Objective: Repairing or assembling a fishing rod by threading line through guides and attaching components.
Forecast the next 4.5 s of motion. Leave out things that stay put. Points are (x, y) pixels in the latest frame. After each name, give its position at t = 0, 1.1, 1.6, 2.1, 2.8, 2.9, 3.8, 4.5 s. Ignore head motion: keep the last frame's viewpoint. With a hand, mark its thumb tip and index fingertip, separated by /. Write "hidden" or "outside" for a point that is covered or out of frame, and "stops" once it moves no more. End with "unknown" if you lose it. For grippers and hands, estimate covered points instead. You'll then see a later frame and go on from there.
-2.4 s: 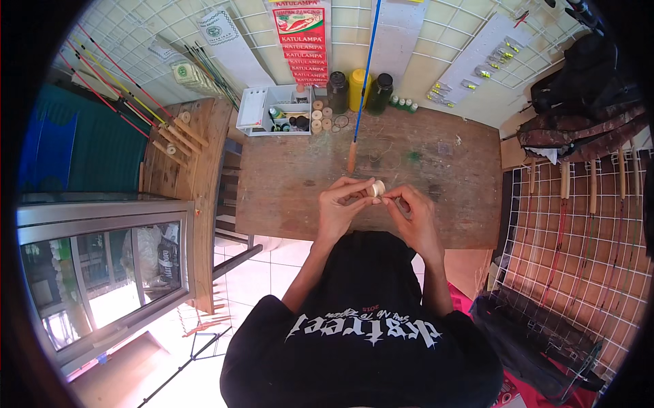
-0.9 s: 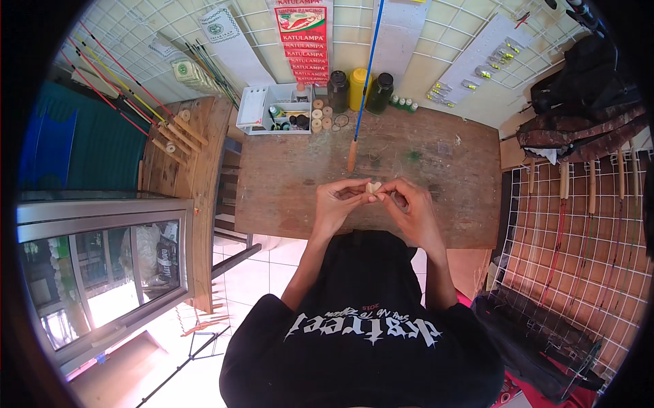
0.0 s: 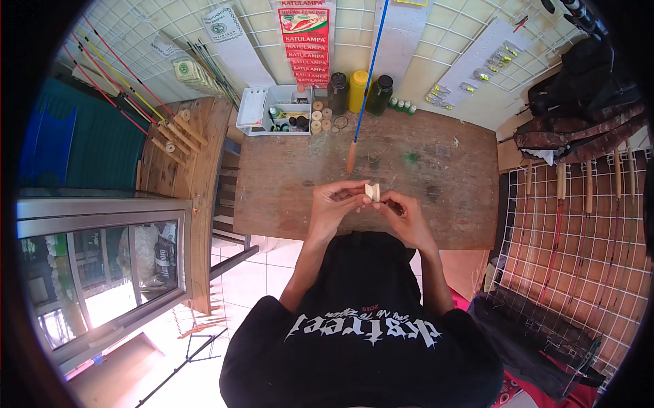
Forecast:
small wooden line spool: (373, 192) (375, 213) (362, 187) (363, 206) (367, 213) (366, 212) (355, 189) (356, 189)
left hand: (366, 197)/(366, 181) (370, 217)/(372, 203) (358, 194)/(354, 178) (361, 213)/(360, 197) (359, 213)/(360, 200) (361, 214)/(362, 205) (351, 195)/(349, 182) (354, 195)/(353, 182)
right hand: (379, 206)/(378, 203) (383, 202)/(381, 200) (370, 218)/(369, 214) (382, 194)/(382, 194) (374, 202)/(372, 205) (380, 195)/(379, 196) (366, 214)/(365, 215) (369, 207)/(371, 208)

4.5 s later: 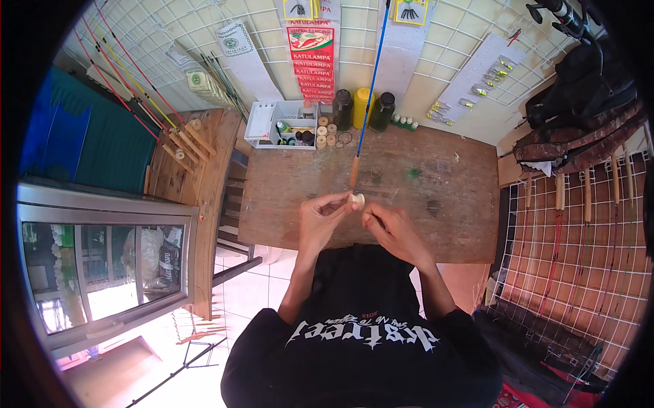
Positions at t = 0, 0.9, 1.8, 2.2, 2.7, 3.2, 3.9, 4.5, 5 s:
small wooden line spool: (358, 201) (355, 196) (359, 204) (361, 205) (361, 199) (366, 214) (367, 212) (360, 200) (354, 192)
left hand: (356, 206)/(355, 194) (349, 202)/(346, 188) (359, 212)/(356, 194) (355, 211)/(352, 192) (359, 208)/(358, 192) (363, 219)/(363, 206) (363, 215)/(363, 203) (351, 199)/(351, 188) (355, 200)/(353, 187)
right hand: (370, 218)/(372, 219) (365, 225)/(364, 228) (374, 210)/(375, 213) (365, 219)/(365, 226) (370, 216)/(370, 220) (377, 200)/(376, 204) (376, 195)/(374, 201) (366, 212)/(364, 216) (366, 203)/(368, 201)

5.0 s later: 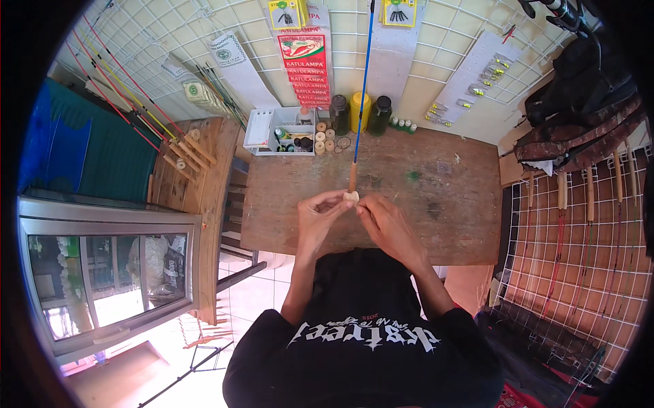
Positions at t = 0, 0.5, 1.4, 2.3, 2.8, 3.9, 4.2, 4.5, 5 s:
small wooden line spool: (352, 198) (359, 220) (352, 204) (342, 190) (348, 195) (352, 178) stops
blue fishing rod with wooden handle: (364, 97) (364, 97) (364, 97) (377, 93) (383, 91) (368, 89) (371, 87) (372, 83) (366, 81)
left hand: (352, 206)/(351, 193) (355, 226)/(357, 214) (354, 213)/(354, 199) (333, 192)/(338, 180) (347, 199)/(347, 186) (349, 183)/(349, 170) stops
right hand: (364, 210)/(365, 207) (366, 204)/(367, 207) (359, 201)/(360, 200) (355, 195)/(352, 189) (357, 188)/(350, 179) (359, 169)/(356, 161) (360, 170)/(355, 160) (363, 169)/(355, 159) (356, 178)/(355, 158)

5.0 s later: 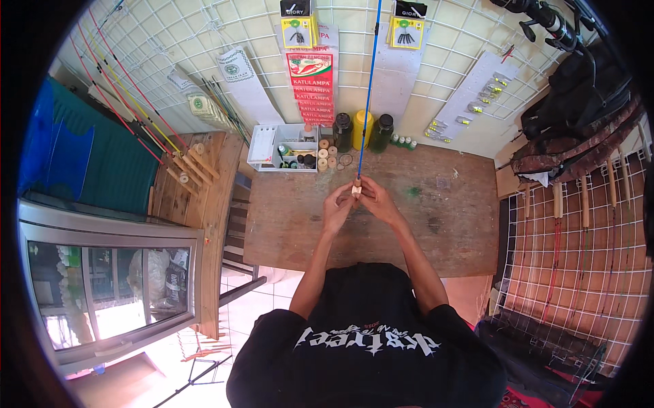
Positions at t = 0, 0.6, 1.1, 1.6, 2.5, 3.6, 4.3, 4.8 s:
right hand: (358, 195)/(357, 175) (357, 198)/(358, 177) (379, 191)/(376, 181) (374, 199)/(375, 194) (372, 192)/(376, 182) (360, 196)/(363, 179) (367, 195)/(364, 181) (363, 191)/(362, 182)

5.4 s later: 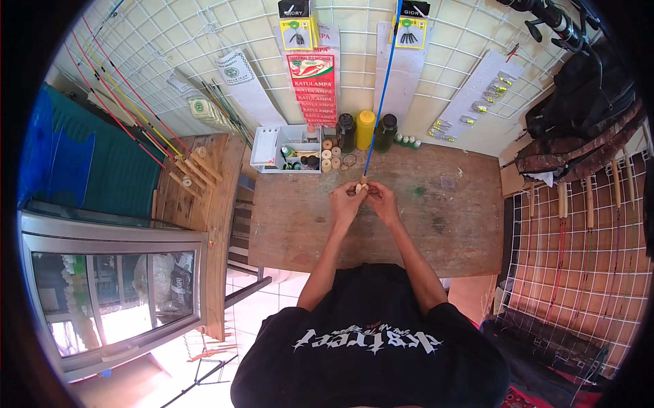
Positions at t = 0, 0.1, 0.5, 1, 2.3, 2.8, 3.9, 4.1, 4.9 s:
left hand: (364, 187)/(360, 184) (365, 188)/(361, 184) (367, 190)/(360, 184) (367, 191)/(361, 185) (354, 184)/(358, 174) (355, 184)/(354, 183) (363, 198)/(356, 195) (362, 198)/(357, 196) (364, 209)/(362, 199)
right hand: (365, 195)/(365, 182) (368, 191)/(366, 182) (371, 178)/(363, 178) (372, 176)/(361, 176) (366, 185)/(365, 181) stops

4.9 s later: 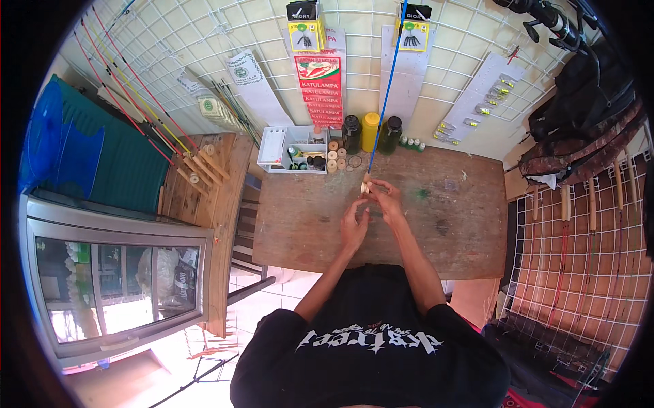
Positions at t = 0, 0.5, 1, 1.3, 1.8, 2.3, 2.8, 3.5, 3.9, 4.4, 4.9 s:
small wooden line spool: (365, 188) (356, 188) (360, 196) (362, 202) (366, 211) (366, 218) (363, 220) (370, 237) (369, 231) (368, 224) (367, 218)
blue fishing rod with wooden handle: (386, 100) (374, 95) (367, 92) (380, 92) (391, 92) (402, 73) (370, 73) (361, 85) (389, 90) (378, 109) (361, 115)
left hand: (365, 210)/(363, 200) (365, 186)/(353, 171) (362, 184)/(364, 175) (364, 191)/(365, 184) (375, 191)/(372, 184) (387, 185)/(383, 171) (376, 193)/(368, 186) (371, 198)/(365, 189) (377, 201)/(371, 190) (375, 196)/(369, 185) (369, 224)/(361, 210)
right hand: (366, 185)/(367, 181) (364, 187)/(365, 184) (361, 193)/(360, 183) (362, 198)/(364, 190) (365, 216)/(370, 209) (365, 221)/(370, 216) (358, 225)/(364, 221) (374, 192)/(371, 186) (403, 131)/(385, 119) (381, 157)/(368, 136) (365, 186)/(358, 175)

